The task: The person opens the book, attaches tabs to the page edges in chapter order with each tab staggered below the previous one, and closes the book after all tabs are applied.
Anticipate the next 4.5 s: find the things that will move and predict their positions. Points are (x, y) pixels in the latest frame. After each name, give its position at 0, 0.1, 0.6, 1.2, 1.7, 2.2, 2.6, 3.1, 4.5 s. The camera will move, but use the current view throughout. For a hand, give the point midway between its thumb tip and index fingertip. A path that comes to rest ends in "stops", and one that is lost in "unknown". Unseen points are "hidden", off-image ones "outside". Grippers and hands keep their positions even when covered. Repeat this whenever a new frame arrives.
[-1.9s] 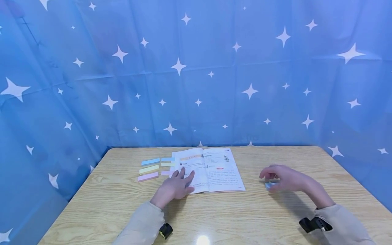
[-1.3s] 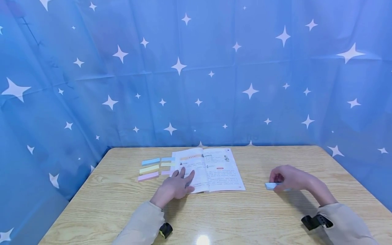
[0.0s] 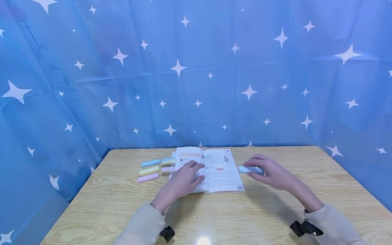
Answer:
blue sticky tab pad: (251, 169) (248, 169) (236, 174) (226, 174) (224, 173) (221, 171) (220, 173) (215, 172) (188, 171)
left hand: (210, 172) (213, 172) (226, 175) (224, 176) (222, 176) (220, 175) (218, 175) (215, 173) (187, 174)
right hand: (250, 171) (248, 171) (237, 176) (227, 177) (228, 175) (232, 173) (233, 173) (235, 168) (236, 170)

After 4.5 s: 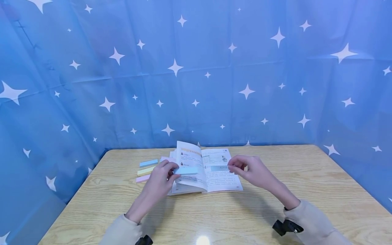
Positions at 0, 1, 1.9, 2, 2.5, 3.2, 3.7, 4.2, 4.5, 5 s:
blue sticky tab pad: (186, 171) (169, 175) (151, 182) (149, 183) (147, 185) stops
single blue sticky tab: (220, 168) (220, 170) (219, 171) (219, 171) (220, 171) (221, 171) (221, 169) (223, 168) (225, 167) (229, 166)
left hand: (184, 173) (167, 178) (148, 185) (147, 186) (144, 189) (152, 177) (167, 166) (185, 165) (198, 168) (214, 175)
right hand: (233, 169) (233, 170) (233, 172) (232, 172) (233, 172) (233, 171) (234, 169) (236, 168) (237, 166) (242, 164)

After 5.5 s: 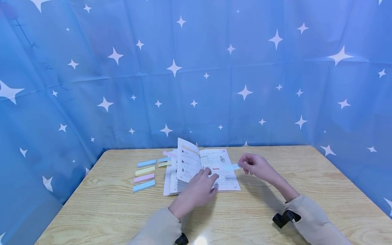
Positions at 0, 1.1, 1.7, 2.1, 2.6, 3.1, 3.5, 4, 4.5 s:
single blue sticky tab: (232, 167) (237, 173) stops
left hand: (222, 182) (234, 182) (235, 184) stops
right hand: (244, 165) (249, 172) (249, 173) (249, 173) (249, 173) (249, 173) (249, 173) (243, 172) (241, 177)

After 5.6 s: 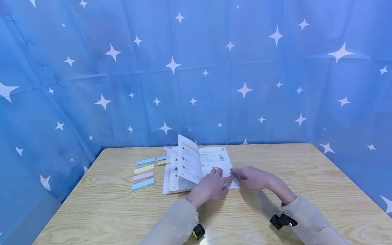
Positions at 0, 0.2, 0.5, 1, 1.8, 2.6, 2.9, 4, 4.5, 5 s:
left hand: (235, 183) (235, 181) (230, 178) (219, 173) (199, 170) (183, 178) (181, 180) (176, 183) (175, 172) (181, 164)
right hand: (237, 176) (236, 174) (236, 171) (233, 166) (225, 170) (212, 176) (206, 178) (198, 185) (198, 184) (191, 183)

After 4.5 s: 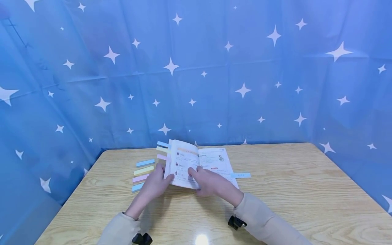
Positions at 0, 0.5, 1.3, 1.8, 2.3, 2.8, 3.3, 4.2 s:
book with pink illustrated cover: (200, 167) (196, 167) (203, 168) (205, 166) (207, 167) (207, 171) (205, 169) hidden
left hand: (175, 173) (180, 165) (199, 168) (204, 173) (209, 182) (207, 190) (206, 187) unknown
right hand: (198, 185) (191, 184) (195, 157) (209, 158) (221, 172) (225, 189) (223, 186) unknown

